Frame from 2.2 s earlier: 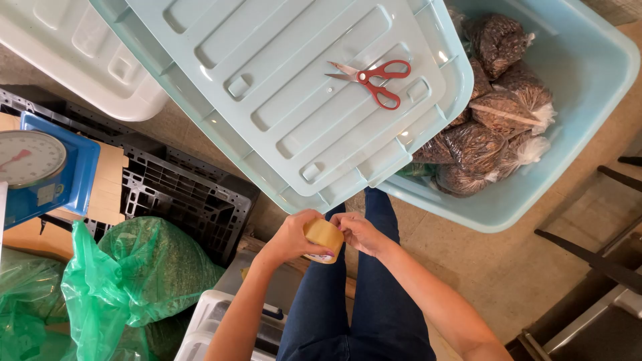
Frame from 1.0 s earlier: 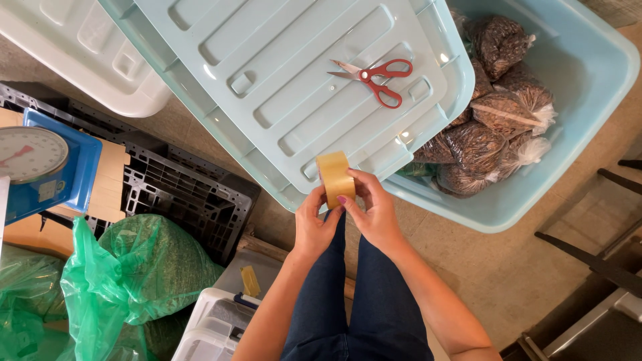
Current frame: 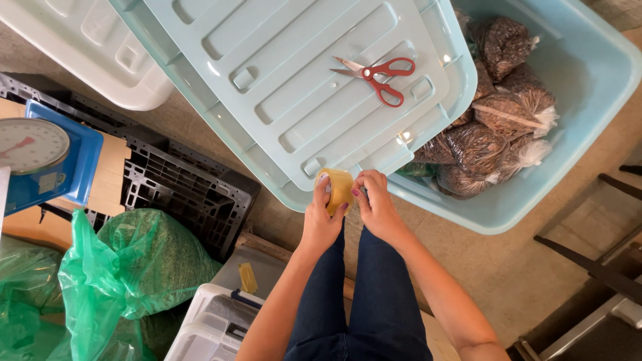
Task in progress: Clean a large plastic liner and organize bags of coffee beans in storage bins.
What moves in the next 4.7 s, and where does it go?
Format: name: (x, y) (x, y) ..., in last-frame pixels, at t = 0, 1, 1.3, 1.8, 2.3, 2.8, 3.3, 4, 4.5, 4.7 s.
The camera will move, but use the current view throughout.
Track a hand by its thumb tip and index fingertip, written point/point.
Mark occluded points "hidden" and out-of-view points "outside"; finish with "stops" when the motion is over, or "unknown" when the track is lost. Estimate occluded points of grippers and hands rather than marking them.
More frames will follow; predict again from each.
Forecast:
yellowish packing tape roll: (336, 190) (354, 202) (351, 223) (334, 201) (302, 179) (290, 195) (279, 187) (296, 155) (296, 158) (292, 163)
red-handled scissors: (376, 76) (376, 76) (376, 76) (376, 72) (371, 105) (351, 172) (346, 148) (375, 65) (384, 73) (381, 101)
left hand: (344, 205)/(328, 178) (366, 204)/(356, 173) (358, 202)/(351, 169) (335, 180)/(326, 146) (304, 172)/(295, 126) (293, 182)/(299, 137) (287, 178)/(290, 125) (301, 145)/(298, 97) (299, 150)/(299, 101) (295, 153)/(299, 107)
right hand: (353, 189)/(357, 193) (358, 160)/(369, 163) (353, 150)/(363, 150) (391, 100)/(395, 64) (385, 128)/(387, 116) (361, 196)/(362, 184) (354, 178)/(362, 151) (361, 109)/(361, 88) (400, 101)/(405, 70) (387, 129)/(403, 112)

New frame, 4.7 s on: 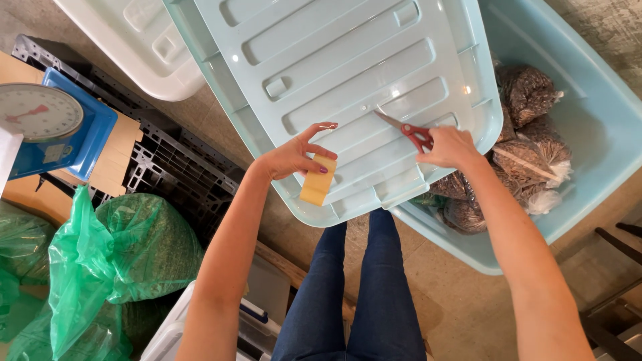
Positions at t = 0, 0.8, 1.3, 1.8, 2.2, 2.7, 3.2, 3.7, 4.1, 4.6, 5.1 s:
yellowish packing tape roll: (318, 180) (309, 181) (312, 183) (316, 191) (313, 191) (293, 164) (319, 147) (313, 147) stops
red-handled scissors: (409, 131) (405, 157) (383, 177) (369, 178) (372, 176) (401, 143) (415, 106) (415, 113) stops
strip of clear tape: hidden hidden hidden hidden hidden hidden hidden (362, 156) (367, 180) (360, 197) (358, 193)
strip of clear tape: hidden (367, 112) hidden hidden hidden hidden (388, 75) stops
left hand: (324, 172)/(333, 128) (316, 173)/(324, 129) (319, 175)/(331, 129) (324, 186)/(344, 138) (322, 186)/(341, 137) (309, 160)/(304, 96) (349, 142)/(350, 113) (349, 150)/(356, 164) (362, 182)/(360, 182) (361, 191)/(354, 192) (357, 187)/(350, 183)
right hand: (411, 159)/(428, 145) (406, 179)/(412, 178) (388, 208)/(393, 192) (380, 204)/(387, 192) (377, 203)/(392, 194) (405, 161)/(427, 148) (421, 132)/(438, 113) (368, 158)/(370, 148) (379, 172)/(378, 167) (359, 203)/(362, 203) (357, 197)/(354, 204)

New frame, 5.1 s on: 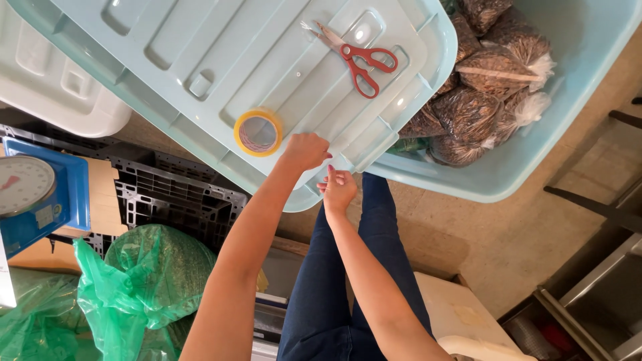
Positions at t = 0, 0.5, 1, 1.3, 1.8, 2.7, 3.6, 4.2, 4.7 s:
strip of clear tape: (331, 161) (333, 160) (334, 161) (334, 161) (335, 164) (332, 162) (322, 154) (344, 146) (328, 148)
right hand: (330, 166)/(330, 173) (333, 165)/(331, 171) (334, 164)/(331, 172) (334, 164)/(331, 172) (336, 168)/(333, 172) (331, 169)/(332, 164) (328, 152)/(336, 152) (357, 134)/(362, 132) (335, 143)/(331, 144)

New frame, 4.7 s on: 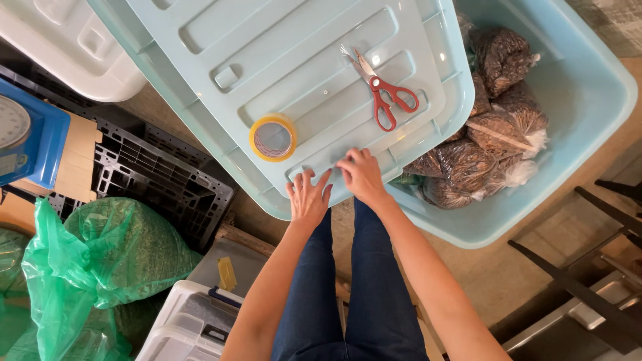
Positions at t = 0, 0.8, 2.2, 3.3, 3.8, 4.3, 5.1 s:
strip of clear tape: (347, 51) (347, 51) (336, 103) (338, 169) (340, 167) (328, 169) (325, 170)
left hand: (330, 185)/(328, 172) (315, 164)/(309, 165) (329, 100)/(332, 104) (333, 183)/(326, 190) (329, 182)/(315, 178) (322, 189)/(316, 180) (326, 193)/(331, 177)
right hand: (344, 166)/(339, 166) (348, 95)/(362, 87) (390, 58)/(345, 71) (345, 157)/(346, 150) (350, 156)/(350, 149) (334, 164)/(329, 157) (332, 166)/(329, 161)

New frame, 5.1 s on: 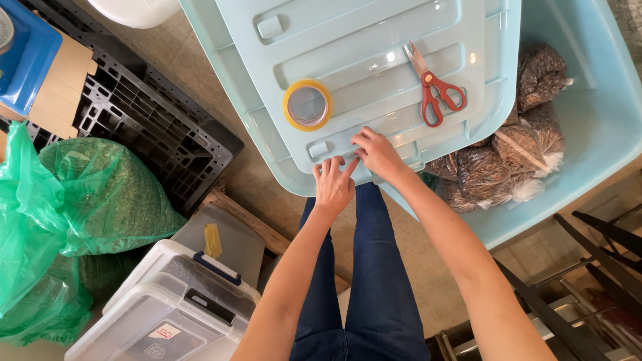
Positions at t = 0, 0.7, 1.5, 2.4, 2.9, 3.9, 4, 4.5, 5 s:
yellowish packing tape roll: (308, 105) (308, 105) (308, 105) (308, 105) (308, 105) (308, 105) (308, 105) (308, 105) (320, 110)
red-handled scissors: (431, 85) (431, 85) (431, 85) (431, 85) (431, 85) (431, 85) (431, 85) (429, 90) (439, 109)
left hand: (346, 177)/(355, 161) (344, 174)/(353, 154) (351, 169)/(350, 150) (343, 178)/(345, 164) (335, 183)/(336, 166) (348, 184)/(347, 163) (348, 184)/(348, 163) (293, 128)/(279, 136) (309, 126)/(294, 125)
right hand: (355, 151)/(354, 145) (355, 147)/(374, 125) (357, 139)/(378, 130) (346, 157)/(360, 144) (348, 158)/(355, 144) (353, 146)/(377, 143) (354, 141)/(377, 141) (410, 118)/(444, 81) (433, 121)/(439, 100)

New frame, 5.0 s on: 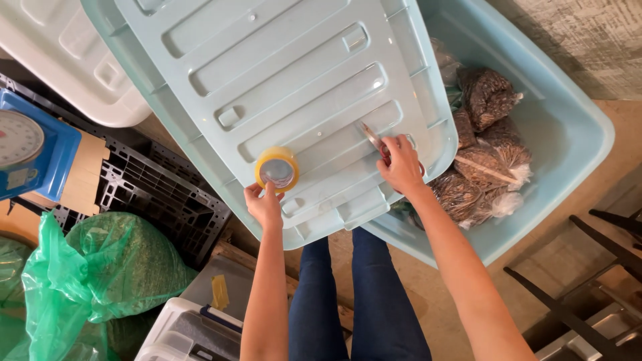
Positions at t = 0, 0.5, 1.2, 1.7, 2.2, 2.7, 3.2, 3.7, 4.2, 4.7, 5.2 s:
yellowish packing tape roll: (277, 170) (382, 95) outside outside hidden hidden hidden hidden hidden hidden hidden
red-handled scissors: (384, 150) outside outside outside hidden hidden hidden hidden hidden hidden hidden
light blue plastic bin lid: (289, 90) (289, 90) (289, 90) (279, 80) (279, 78) (172, 223) outside outside outside outside outside
left hand: (271, 185)/(260, 185) (380, 105)/(368, 102) outside (301, 114)/(280, 107) (237, 200)/(248, 213) (210, 321)/(228, 325) outside outside outside outside/(240, 348) (254, 224)/(256, 217)
right hand: (382, 161)/(382, 143) outside (613, 91)/(626, 94) (430, 141)/(449, 140) (452, 102)/(460, 120) (379, 168)/(392, 165) (161, 287)/(179, 284) (181, 300)/(195, 301) outside outside (308, 163)/(287, 168)

